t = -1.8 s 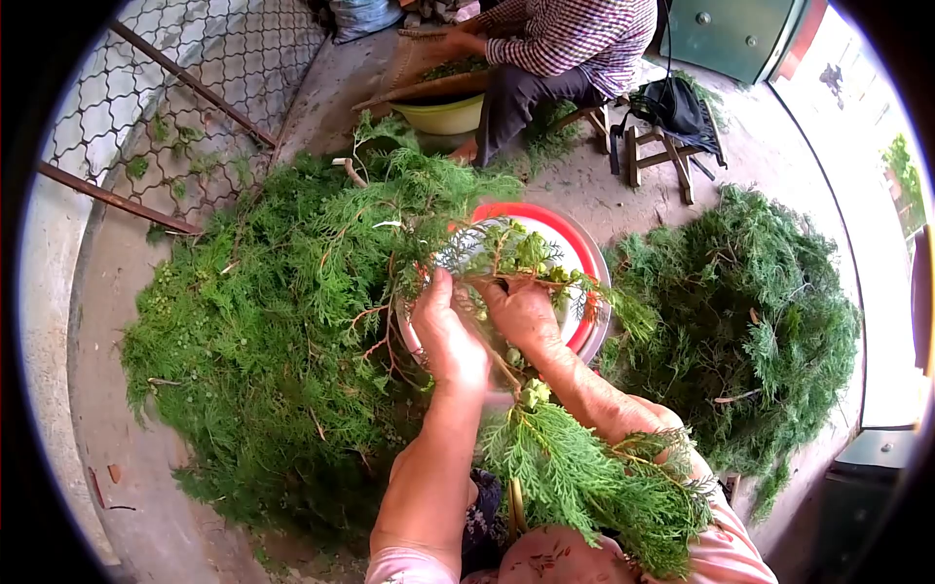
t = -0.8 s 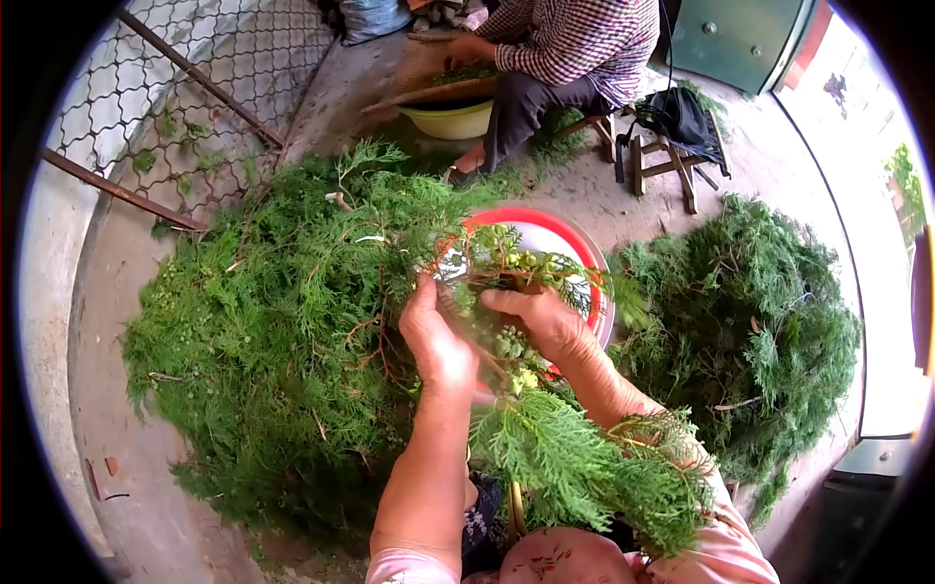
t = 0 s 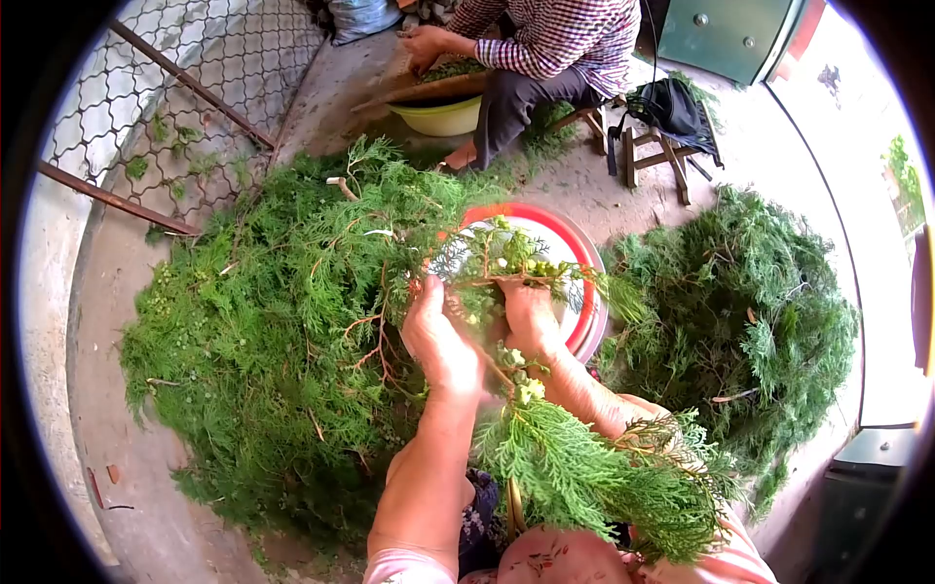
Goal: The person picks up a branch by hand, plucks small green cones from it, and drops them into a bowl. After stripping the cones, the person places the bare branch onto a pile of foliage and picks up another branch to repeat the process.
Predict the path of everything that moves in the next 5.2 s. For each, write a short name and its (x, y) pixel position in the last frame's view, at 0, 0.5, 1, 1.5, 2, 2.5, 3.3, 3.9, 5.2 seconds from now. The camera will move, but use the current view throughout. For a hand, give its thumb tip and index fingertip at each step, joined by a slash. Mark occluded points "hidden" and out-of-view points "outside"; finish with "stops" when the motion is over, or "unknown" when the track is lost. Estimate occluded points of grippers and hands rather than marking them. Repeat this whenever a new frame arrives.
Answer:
cypress branch with green cones: (460, 314) (458, 313) (466, 314) (449, 312) (445, 306) (454, 299) (450, 295) (449, 298) (420, 326)
left hand: (420, 278)/(444, 288) (419, 277)/(441, 287) (437, 285)/(454, 287) (404, 277)/(428, 275) (407, 270)/(440, 264) (408, 270)/(433, 257) (434, 283)/(458, 268) (420, 289)/(432, 277) (400, 269)/(426, 310)
right hand: (494, 317)/(490, 285) (486, 289)/(491, 283) (515, 314)/(522, 292) (493, 300)/(488, 282) (463, 303)/(458, 283) (524, 324)/(490, 285) (566, 410)/(567, 363) (507, 321)/(506, 306) (525, 249)/(527, 266)

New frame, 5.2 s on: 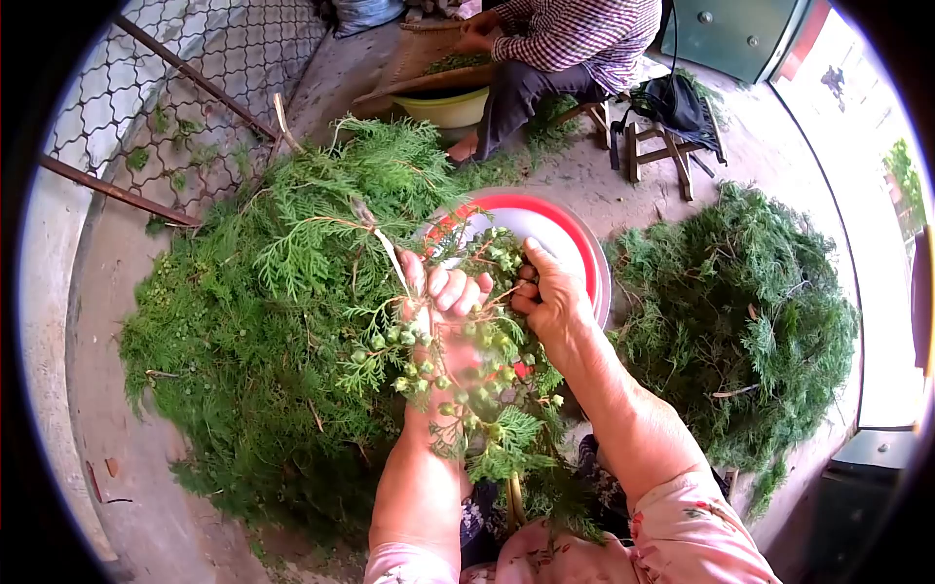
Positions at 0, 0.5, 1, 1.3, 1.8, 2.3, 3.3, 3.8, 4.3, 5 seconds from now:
cypress branch with green cones: (424, 314) (400, 313) (384, 311) (370, 313) (380, 313) (371, 318) (372, 317) (384, 312) stops
handful of small green cones: (527, 277) (538, 268) (552, 259) hidden hidden hidden hidden hidden hidden hidden
left hand: (405, 257)/(430, 297) (371, 257)/(397, 300) (355, 257)/(382, 306) (345, 257)/(374, 308) (353, 256)/(389, 299) (324, 264)/(364, 304) (319, 267)/(361, 310) (339, 259)/(375, 303) (325, 261)/(359, 306) (338, 256)/(368, 298)
right hand: (530, 239)/(532, 255) (539, 229)/(531, 240) (563, 220)/(547, 224) (541, 242)/(530, 223) (439, 331)/(426, 301) (474, 286)/(468, 274) (451, 306)/(451, 290) (454, 300)/(454, 298) (460, 294)/(454, 287) (447, 310)/(437, 297)

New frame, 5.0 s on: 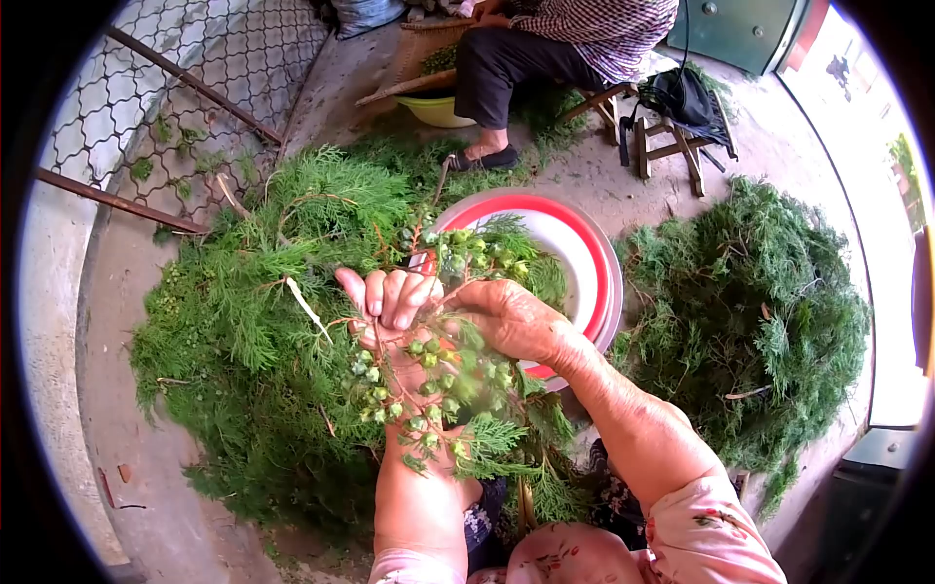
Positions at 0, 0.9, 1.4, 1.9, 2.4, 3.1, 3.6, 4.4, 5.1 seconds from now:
cypress branch with green cones: (383, 321) (371, 330) (354, 337) (401, 310) (419, 308) (405, 317) (447, 304) (423, 316) (434, 326)
left hand: (340, 270)/(372, 313) (332, 276)/(364, 327) (322, 275)/(345, 327) (404, 270)/(415, 324) (428, 276)/(433, 331) (412, 281)/(415, 340) (455, 287)/(465, 303) (443, 287)/(469, 290) (448, 310)/(458, 305)
right hand: (452, 323)/(443, 309) (504, 298)/(503, 294) (533, 282)/(532, 276) (479, 300)/(468, 252) (499, 279)/(496, 268) (490, 297)/(479, 292) (500, 290)/(502, 280) (505, 242)/(502, 262) (534, 236)/(535, 259)

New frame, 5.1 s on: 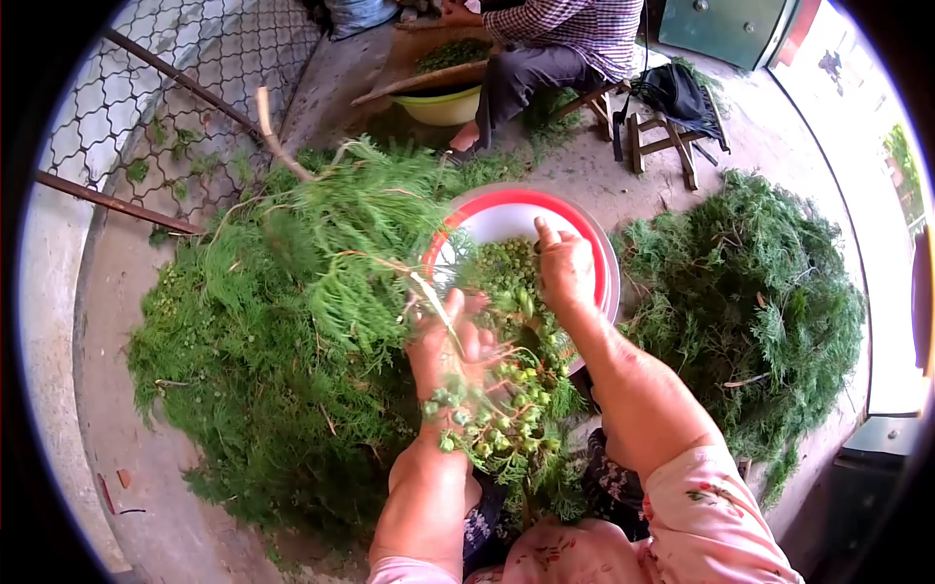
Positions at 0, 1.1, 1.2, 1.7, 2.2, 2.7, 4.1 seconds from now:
cypress branch with green cones: (438, 314) (416, 317) (420, 317) (388, 332) (409, 325) (378, 343) (378, 335)
left hand: (453, 297)/(462, 293) (429, 287)/(454, 289) (433, 288)/(457, 290) (381, 288)/(413, 285) (419, 295)/(452, 295) (373, 295)/(408, 290) (355, 290)/(389, 304)
right hand: (534, 226)/(535, 249) (495, 272)/(492, 266) (499, 273)/(495, 264) (521, 261)/(511, 246) (506, 261)/(502, 260) (525, 253)/(519, 242) (482, 346)/(472, 335)

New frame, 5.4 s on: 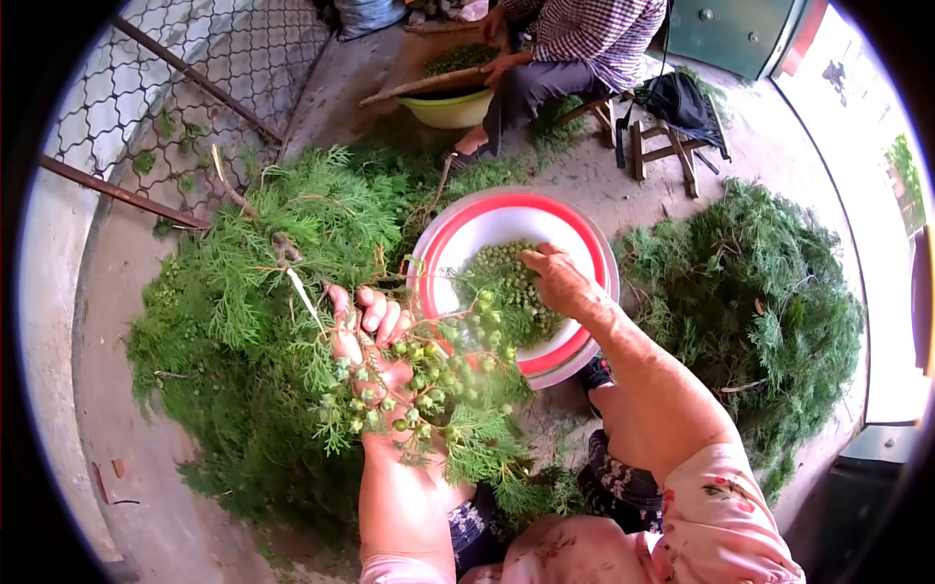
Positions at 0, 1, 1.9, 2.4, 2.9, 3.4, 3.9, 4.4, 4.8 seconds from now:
cypress branch with green cones: (362, 336) (381, 330) (363, 347) (359, 349) (376, 336) (380, 337) (380, 334) stops
left hand: (329, 287)/(365, 300) (357, 287)/(394, 301) (324, 296)/(357, 305) (319, 302)/(341, 307) (353, 284)/(376, 294) (361, 278)/(384, 289) stops
right hand: (539, 277)/(524, 255) (497, 305)/(489, 291) (521, 272)/(517, 265) (496, 298)/(507, 289) (484, 320)/(475, 302) (478, 330)/(467, 304) (473, 336)/(463, 317) (465, 334)/(452, 307) (482, 340)/(472, 324)

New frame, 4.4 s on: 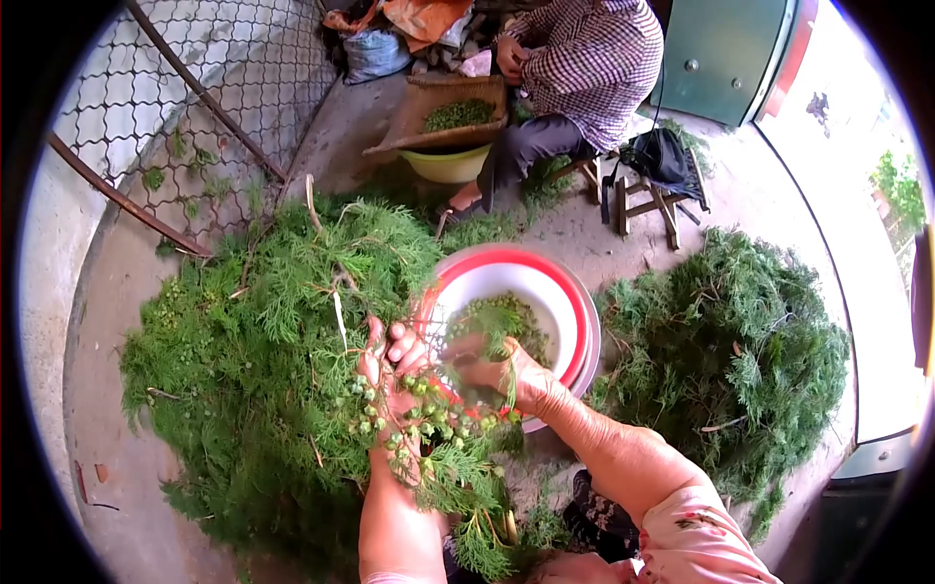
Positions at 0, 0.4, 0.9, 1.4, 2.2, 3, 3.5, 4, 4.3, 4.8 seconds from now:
cypress branch with green cones: (383, 368) (383, 368) (368, 370) (376, 366) (383, 364) (396, 362) (388, 366) (375, 381) (350, 383) (357, 379)
left hand: (370, 316)/(394, 333) (366, 316)/(390, 333) (348, 318)/(372, 329) (360, 315)/(385, 325) (361, 314)/(385, 322) (371, 321)/(397, 334) (359, 328)/(387, 338) (351, 337)/(377, 348) (323, 339)/(344, 346) (333, 327)/(353, 342)
right hand: (459, 375)/(447, 353) (471, 384)/(463, 369) (493, 363)/(481, 354) (507, 324)/(481, 333) (491, 345)/(495, 322) (505, 332)/(496, 334) (498, 340)/(484, 334) (517, 337)/(502, 322) (522, 328)/(501, 300) (453, 355)/(442, 344)

